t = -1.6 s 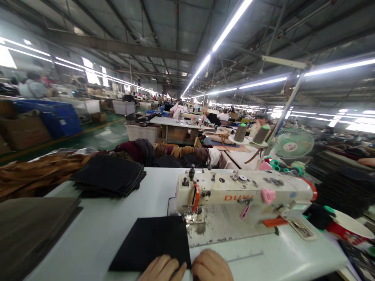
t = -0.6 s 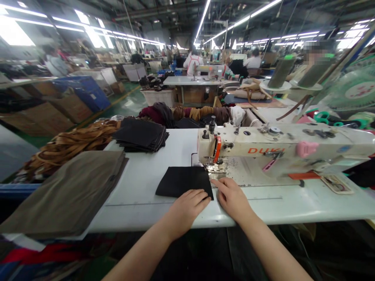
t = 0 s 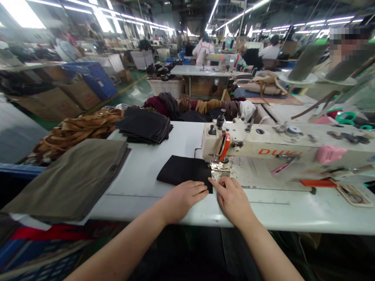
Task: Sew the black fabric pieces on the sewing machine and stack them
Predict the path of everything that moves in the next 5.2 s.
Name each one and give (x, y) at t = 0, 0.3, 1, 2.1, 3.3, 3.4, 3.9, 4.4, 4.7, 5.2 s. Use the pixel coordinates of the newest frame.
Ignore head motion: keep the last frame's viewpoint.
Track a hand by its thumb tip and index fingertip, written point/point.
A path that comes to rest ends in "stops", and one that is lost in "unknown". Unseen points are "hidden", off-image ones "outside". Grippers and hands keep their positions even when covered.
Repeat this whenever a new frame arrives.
folded black fabric piece: (186, 173) (186, 166) (187, 152) (185, 152) (183, 189) (183, 190) (183, 189) stops
left hand: (196, 199)/(209, 194) (197, 192)/(209, 186) (198, 172)/(208, 168) (189, 156)/(201, 151) (179, 193)/(179, 172) (179, 193)/(179, 172) (179, 193)/(178, 172) (197, 190)/(206, 180) (203, 190)/(211, 180) (207, 185)/(212, 174)
right hand: (219, 190)/(210, 178) (219, 190)/(210, 178) (221, 190)/(213, 177) (223, 191)/(216, 179) (206, 194)/(212, 201) (205, 197)/(212, 203) (206, 197)/(211, 204) (208, 199)/(214, 197) (208, 198)/(215, 196) (211, 192)/(217, 192)

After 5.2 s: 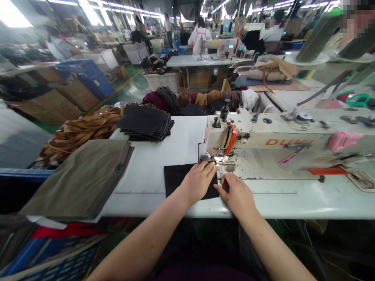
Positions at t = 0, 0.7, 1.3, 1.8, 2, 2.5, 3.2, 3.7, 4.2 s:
folded black fabric piece: (190, 182) (191, 179) (192, 175) (192, 165) (192, 161) (193, 151) (192, 151) (186, 154) (137, 113)
left hand: (212, 178)/(217, 168) (210, 176)/(216, 165) (208, 175)/(215, 165) (206, 185)/(213, 179) (204, 179)/(213, 173) (206, 168)/(212, 163) (195, 149)/(201, 143) (179, 143)/(180, 145) (136, 116)/(135, 121)
right hand: (217, 185)/(223, 185) (216, 183)/(223, 184) (219, 182)/(216, 173) (219, 177)/(215, 168) stops

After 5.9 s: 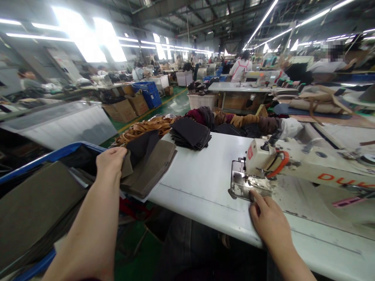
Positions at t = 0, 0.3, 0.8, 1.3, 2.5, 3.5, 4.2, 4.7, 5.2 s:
olive and black fabric piece: (139, 148) (152, 155) (181, 178) (211, 204) (219, 199) (219, 198) (217, 198) (219, 189) (220, 187)
left hand: (128, 152)/(128, 151) (152, 161)/(151, 161) (192, 190)/(193, 191) (182, 203)/(200, 197) (234, 190)/(231, 189) (236, 188)/(230, 185) (241, 206)/(250, 198) (241, 195)/(250, 190) (242, 193)/(249, 188)
right hand: (255, 203)/(253, 191) (238, 204)/(235, 192) (219, 203)/(210, 187) (240, 210)/(233, 208) (246, 214)/(246, 216) (248, 216)/(246, 204) (250, 217)/(247, 204) (250, 208)/(247, 196) (251, 206)/(249, 195)

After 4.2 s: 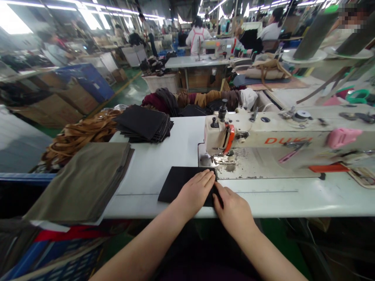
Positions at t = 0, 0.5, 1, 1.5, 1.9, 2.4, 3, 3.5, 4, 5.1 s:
olive and black fabric piece: (187, 186) (188, 176) (189, 174) (189, 172) (189, 165) (190, 156) (189, 147) (189, 143) (181, 148) (192, 185)
left hand: (209, 187)/(216, 177) (208, 176)/(216, 169) (209, 174)/(215, 167) (208, 174)/(214, 166) (207, 184)/(213, 175) (205, 179)/(212, 171) (205, 166)/(211, 159) (205, 158)/(210, 155) (176, 156)/(183, 146) (189, 184)/(187, 170)
right hand: (218, 194)/(215, 182) (218, 186)/(215, 175) (218, 184)/(216, 173) (218, 185)/(216, 175) (217, 183)/(215, 173) (217, 181)/(215, 170) (219, 178)/(216, 163) (221, 178)/(217, 165) (223, 178)/(217, 166) (214, 185)/(220, 190)

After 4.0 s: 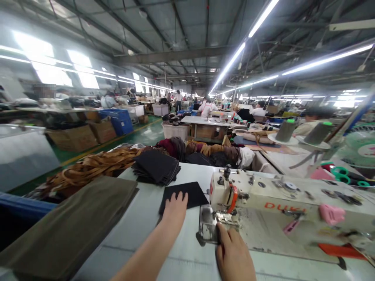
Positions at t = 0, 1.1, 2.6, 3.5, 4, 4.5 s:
olive and black fabric piece: (184, 197) (190, 248) (191, 248) (192, 247) (190, 247) (190, 243)
left hand: (178, 205)/(187, 195) (187, 245)/(188, 225) (192, 258)/(190, 226) (213, 248)/(220, 233) (214, 247)/(220, 232) (215, 244)/(219, 227)
right hand: (225, 245)/(219, 225) (215, 253)/(222, 263) (218, 267)/(226, 280) (219, 269)/(230, 264) (218, 267)/(229, 265) (217, 261)/(229, 261)

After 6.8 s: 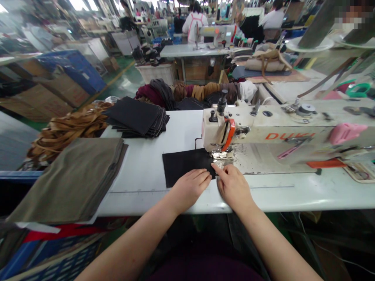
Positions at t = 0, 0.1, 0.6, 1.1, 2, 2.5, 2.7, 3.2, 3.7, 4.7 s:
olive and black fabric piece: (189, 166) (189, 163) (188, 152) (189, 147) (189, 152) (163, 125) (137, 108) (133, 114) stops
olive and black fabric piece: (72, 180) (72, 180) (72, 180) (72, 180) (72, 180) (72, 180) (72, 180) (72, 180) (73, 179) (169, 184)
left hand: (205, 186)/(211, 178) (204, 182)/(211, 175) (201, 169)/(210, 161) (202, 163)/(209, 156) (184, 141)/(183, 140) (149, 125)/(147, 125) (125, 114)/(126, 116) (115, 157)/(104, 154) (89, 184)/(86, 183) (169, 189)/(174, 182)
right hand: (222, 177)/(214, 164) (222, 177)/(214, 164) (221, 177)/(214, 162) (222, 177)/(215, 163) (223, 176)/(217, 163) (223, 176)/(216, 163) (223, 176)/(217, 163) (223, 176)/(217, 163) (222, 177)/(217, 163) (195, 195)/(184, 190)

